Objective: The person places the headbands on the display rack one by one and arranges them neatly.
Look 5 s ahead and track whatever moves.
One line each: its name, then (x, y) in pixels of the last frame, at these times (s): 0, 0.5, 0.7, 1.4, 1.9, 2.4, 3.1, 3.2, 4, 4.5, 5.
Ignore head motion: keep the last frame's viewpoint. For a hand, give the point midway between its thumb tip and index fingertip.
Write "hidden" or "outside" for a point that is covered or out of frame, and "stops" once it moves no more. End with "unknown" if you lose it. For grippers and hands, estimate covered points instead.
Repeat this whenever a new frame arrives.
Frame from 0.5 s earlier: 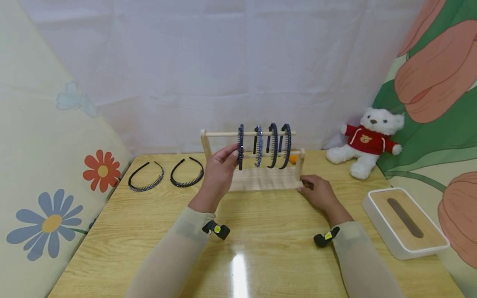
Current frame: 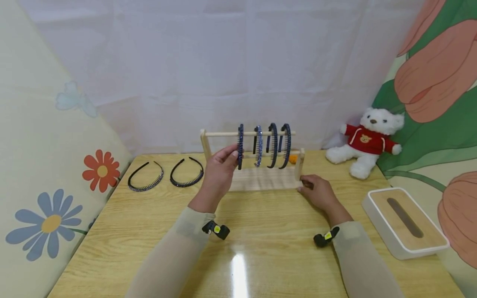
black rhinestone headband: (187, 172) (187, 172) (187, 172) (187, 172) (187, 172) (186, 174) (187, 182) (184, 183) (172, 178) (160, 135) (197, 115)
left hand: (224, 147) (223, 147) (223, 147) (182, 173) (170, 181) (169, 187) (170, 190) (169, 184) (153, 166) (136, 129) (169, 109)

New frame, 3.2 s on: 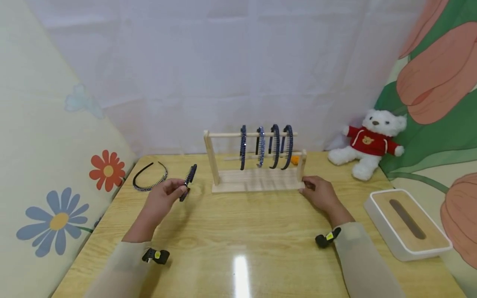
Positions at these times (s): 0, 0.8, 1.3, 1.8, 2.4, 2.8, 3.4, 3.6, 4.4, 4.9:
black rhinestone headband: (189, 181) (177, 175) (169, 134) (201, 116) (222, 121) (225, 137) (228, 144) (228, 145) stops
left hand: (173, 184) (158, 166) (142, 129) (174, 110) (199, 118) (205, 132) (209, 142) (210, 143) (214, 146) (214, 145)

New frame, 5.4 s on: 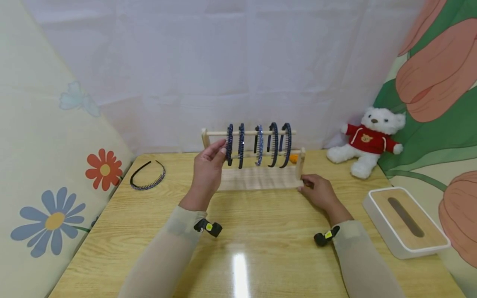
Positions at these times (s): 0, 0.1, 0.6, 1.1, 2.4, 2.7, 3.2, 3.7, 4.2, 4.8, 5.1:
sparkly light blue headband: (148, 175) (148, 175) (148, 175) (148, 175) (147, 176) (148, 179) (154, 182) (171, 178) (173, 178) (167, 164) (171, 136)
left hand: (211, 144) (211, 144) (210, 144) (205, 148) (128, 186) (128, 190) (139, 195) (158, 186) (154, 167) (147, 153) (142, 128)

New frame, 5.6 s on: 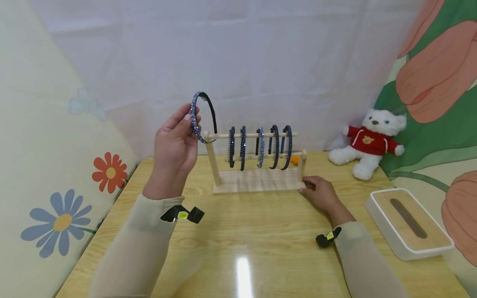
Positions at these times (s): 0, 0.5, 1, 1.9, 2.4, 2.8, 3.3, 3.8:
sparkly light blue headband: (203, 118) (210, 125) (216, 144) (218, 147) stops
left hand: (177, 109) (188, 117) (197, 137) (200, 141) (200, 142) (201, 142) (200, 144) (198, 145)

